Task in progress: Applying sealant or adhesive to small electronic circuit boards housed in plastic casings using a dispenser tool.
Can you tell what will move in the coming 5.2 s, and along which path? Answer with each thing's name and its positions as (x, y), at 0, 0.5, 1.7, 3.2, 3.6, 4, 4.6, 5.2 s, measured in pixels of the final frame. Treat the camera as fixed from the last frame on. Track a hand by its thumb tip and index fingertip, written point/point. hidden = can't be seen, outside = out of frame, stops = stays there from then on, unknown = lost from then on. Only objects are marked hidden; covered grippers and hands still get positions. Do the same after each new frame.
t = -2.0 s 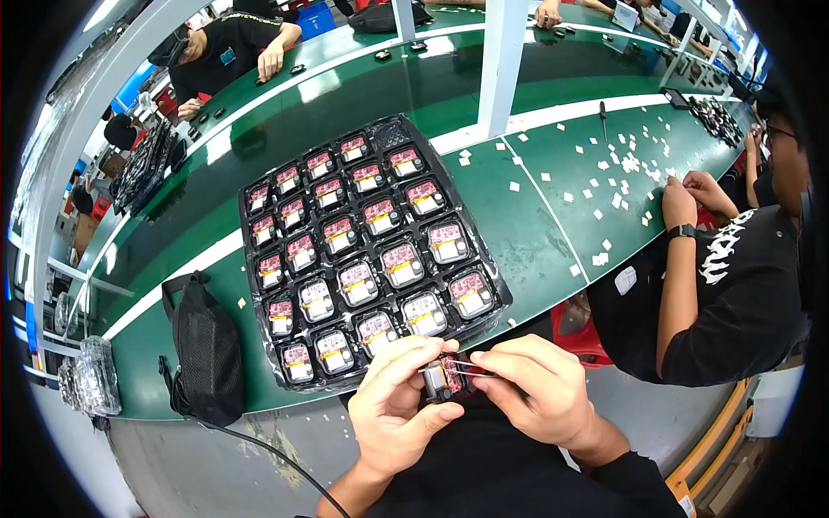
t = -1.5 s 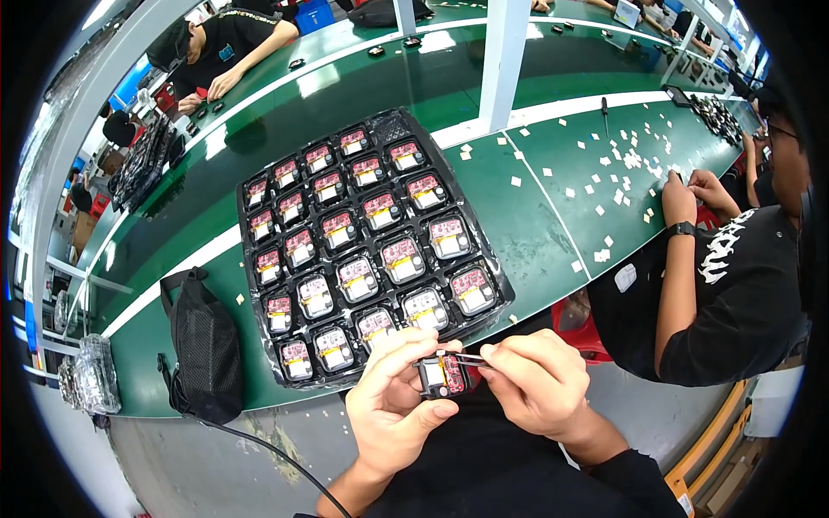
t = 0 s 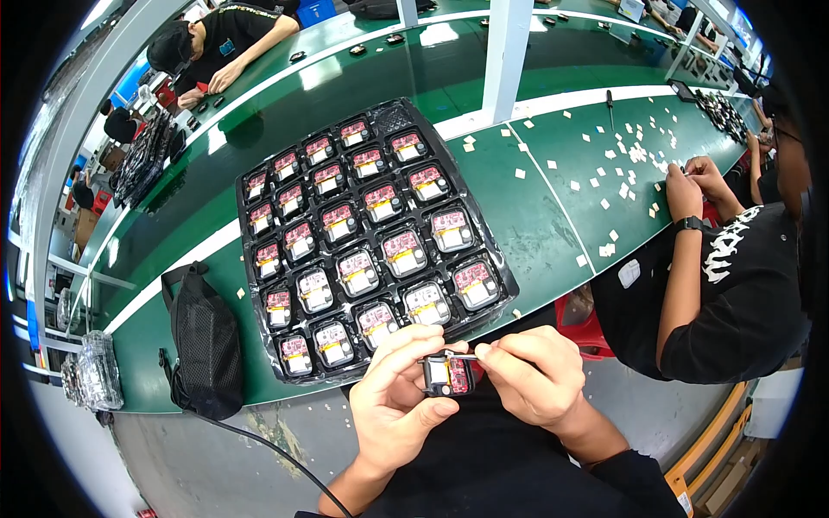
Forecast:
small black-cased circuit module: (448, 374) (449, 375) (383, 221) hidden (397, 119) (397, 119) (433, 127) (428, 142)
metal tweezers: (464, 356) (463, 357) (538, 242) (525, 246) (499, 207) (526, 233) hidden hidden
stack of black trays filled with modules: (372, 242) (372, 242) (372, 242) (372, 242) (372, 242) (372, 242) (388, 243) (394, 251)
left hand: (461, 409)/(436, 336) (461, 408)/(437, 336) (418, 246)/(395, 192) (426, 186)/(395, 119) (336, 450)/(337, 448) (200, 475)/(201, 450) (274, 250)/(312, 271) (296, 270)/(338, 273)
right hand: (487, 358)/(481, 349) (482, 359)/(480, 347) (532, 246)/(534, 235) (527, 251)/(527, 242) (516, 223)/(513, 202) (489, 180)/(477, 178) (505, 165)/(479, 193) (477, 161)/(444, 205)

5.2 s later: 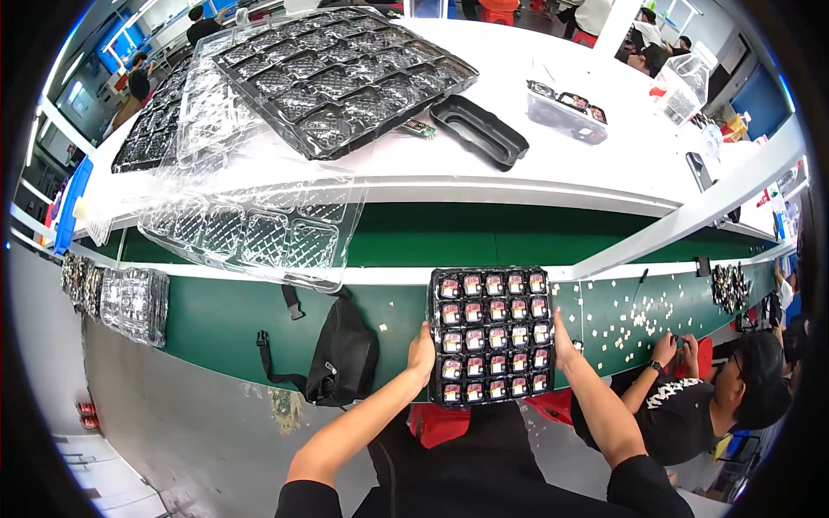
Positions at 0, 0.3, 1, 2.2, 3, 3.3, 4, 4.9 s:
small black-cased circuit module: (536, 282) (532, 286) (536, 293) (500, 237) (314, 232) (259, 260) (253, 284) (219, 284)
stack of black trays filled with modules: (492, 337) (485, 339) (488, 345) (439, 313) (274, 307) (228, 320) (224, 326) (202, 323)
left hand: (424, 323)/(446, 330) (422, 317)/(452, 321) (431, 320)/(465, 322) (366, 270)/(406, 274) (218, 290)/(240, 287) (191, 302)/(210, 299) (192, 307)/(208, 307) (172, 366)/(170, 363)
right hand: (555, 305)/(523, 314) (552, 306)/(520, 310) (554, 314)/(525, 316) (512, 268)/(479, 271) (329, 253)/(304, 270) (270, 277)/(250, 289) (258, 307)/(242, 312) (247, 419)/(233, 404)

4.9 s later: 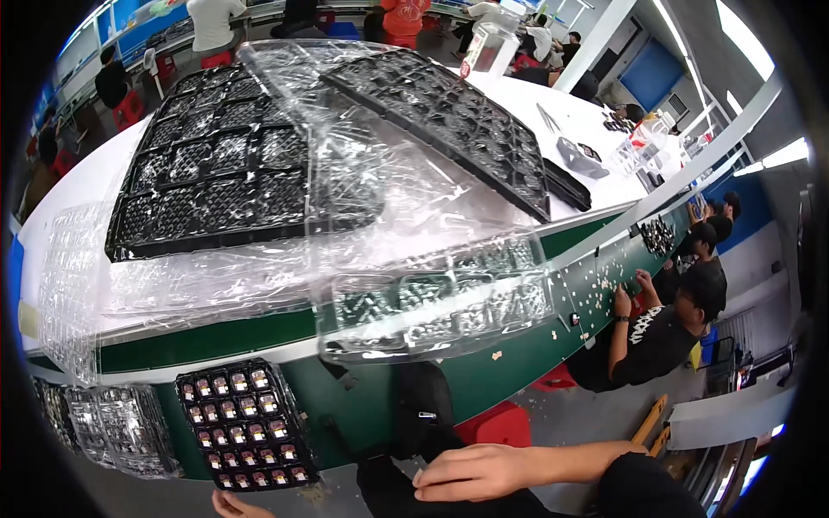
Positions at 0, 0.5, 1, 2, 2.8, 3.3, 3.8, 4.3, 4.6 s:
empty black plastic tray: (447, 119) (447, 119) (450, 117) (490, 193) (534, 291) (621, 373) (589, 279) (521, 315) (512, 313)
clear plastic tray: (369, 136) (369, 136) (369, 136) (369, 136) (369, 136) (369, 136) (369, 136) (451, 115) (407, 85)
left hand: (221, 489)/(214, 486) (366, 506)/(357, 503) (376, 506)/(367, 501) (423, 446)/(345, 404) (490, 454)/(464, 458) (548, 460)/(567, 456) (461, 248)/(477, 202) (333, 162)/(354, 161) (160, 237)/(167, 294)
right hand: (438, 485)/(416, 481) (568, 402)/(565, 401) (521, 218)/(519, 177) (601, 292)/(607, 282) (619, 336)/(638, 296) (602, 360)/(594, 336) (611, 344)/(607, 322) (580, 360)/(571, 342) (576, 356)/(566, 340)

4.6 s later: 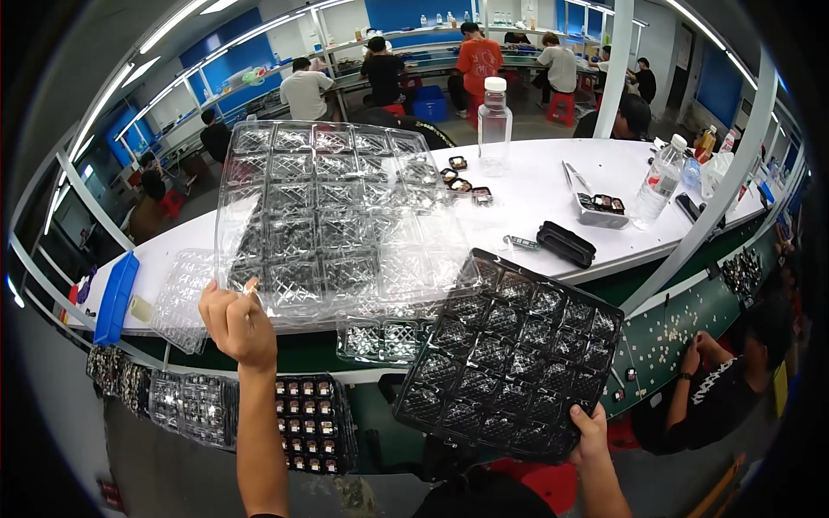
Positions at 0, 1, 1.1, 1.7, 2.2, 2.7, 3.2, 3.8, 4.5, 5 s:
empty black plastic tray: (510, 359) (511, 354) (510, 351) (525, 347) (624, 340) (571, 391) (638, 331) (442, 231) stops
clear plastic tray: (334, 220) (195, 284) (202, 294) (202, 294) (202, 294) hidden hidden hidden hidden hidden
clear plastic tray: (389, 324) (389, 324) (389, 324) (389, 324) (453, 283) (351, 248) (267, 290) (204, 342) (570, 405) (540, 396)
left hand: (251, 280)/(251, 304) (190, 333)/(179, 320) (192, 333)/(176, 318) (308, 351)/(312, 335) (363, 351)/(363, 334) (304, 364)/(304, 351) (265, 407)/(267, 395) (249, 432)/(245, 415) (483, 484)/(476, 456) (381, 502)/(371, 498)
right hand: (572, 405)/(569, 389) (574, 401)/(572, 384) (572, 401)/(570, 382) (591, 403)/(587, 381) (608, 411)/(602, 397) (590, 437)/(593, 424) (604, 391)/(603, 371) (465, 299)/(435, 318) (578, 449)/(579, 445) (574, 428)/(583, 434)

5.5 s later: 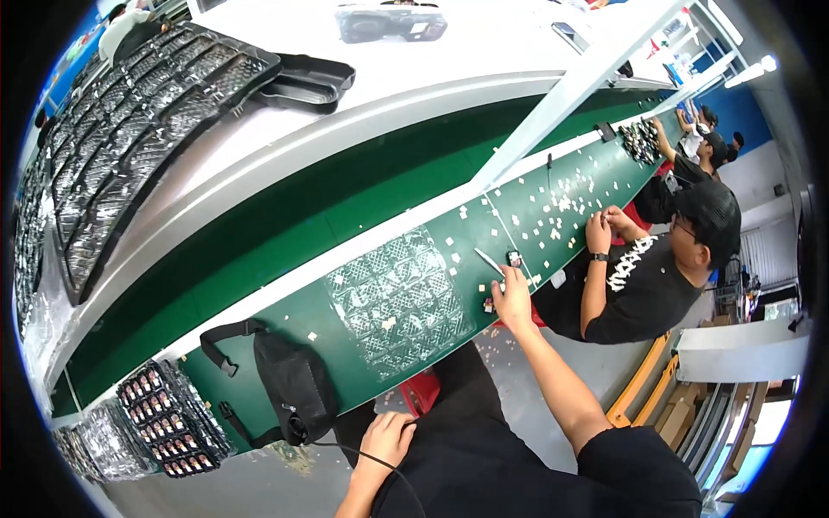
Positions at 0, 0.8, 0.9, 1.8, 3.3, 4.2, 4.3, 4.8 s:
metal tweezers: (488, 260) hidden hidden hidden hidden (509, 296) hidden hidden
clear plastic tray: (396, 304) (396, 304) (396, 304) (396, 304) (396, 304) (442, 323) (468, 322) (486, 236)
small black-cased circuit module: (490, 306) (490, 308) (488, 306) (499, 279) (442, 185) (411, 209) stops
small black-cased circuit module: (514, 259) (514, 259) (514, 259) (516, 261) hidden (400, 199) stops
left hand: (411, 429)/(408, 422) (437, 353)/(417, 326) (440, 355)/(419, 327) (437, 359)/(417, 331) (439, 359)/(418, 331) (427, 380)/(437, 365) (437, 375)/(455, 360) (432, 284)/(440, 267)
right hand: (497, 285)/(503, 269) (486, 310)/(495, 290) (482, 315)/(492, 293) (490, 285)/(504, 271) (438, 195)/(450, 183) (493, 314)/(499, 266) (503, 290)/(522, 246) (530, 224)/(530, 210)

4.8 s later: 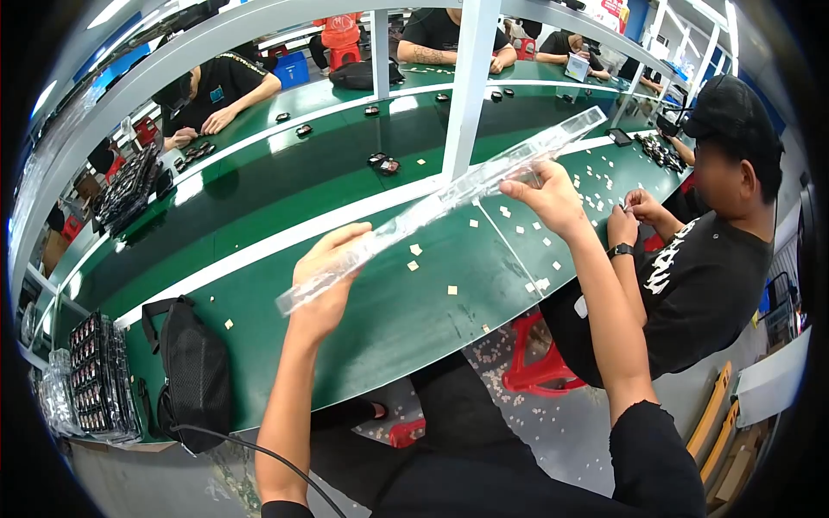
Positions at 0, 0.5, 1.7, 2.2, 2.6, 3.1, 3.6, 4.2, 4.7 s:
clear plastic tray: (443, 207) (472, 220) (717, 419) (725, 458) (715, 468) (724, 421) (717, 410) (577, 196) (508, 173)
left hand: (357, 259)/(365, 234) (376, 261)/(408, 233) (531, 391)/(556, 358) (533, 279)/(534, 239) (497, 263)/(491, 227) (510, 356)/(516, 325) (439, 392)/(436, 330) (468, 447)/(481, 390) (477, 479)/(505, 443)
right hand: (502, 187)/(502, 172) (503, 198)/(499, 196) (679, 392)/(679, 382) (609, 217)/(603, 223) (620, 291)/(619, 291) (700, 393)/(694, 388) (689, 385)/(682, 379) (624, 320)/(616, 312) (565, 294)/(563, 286)

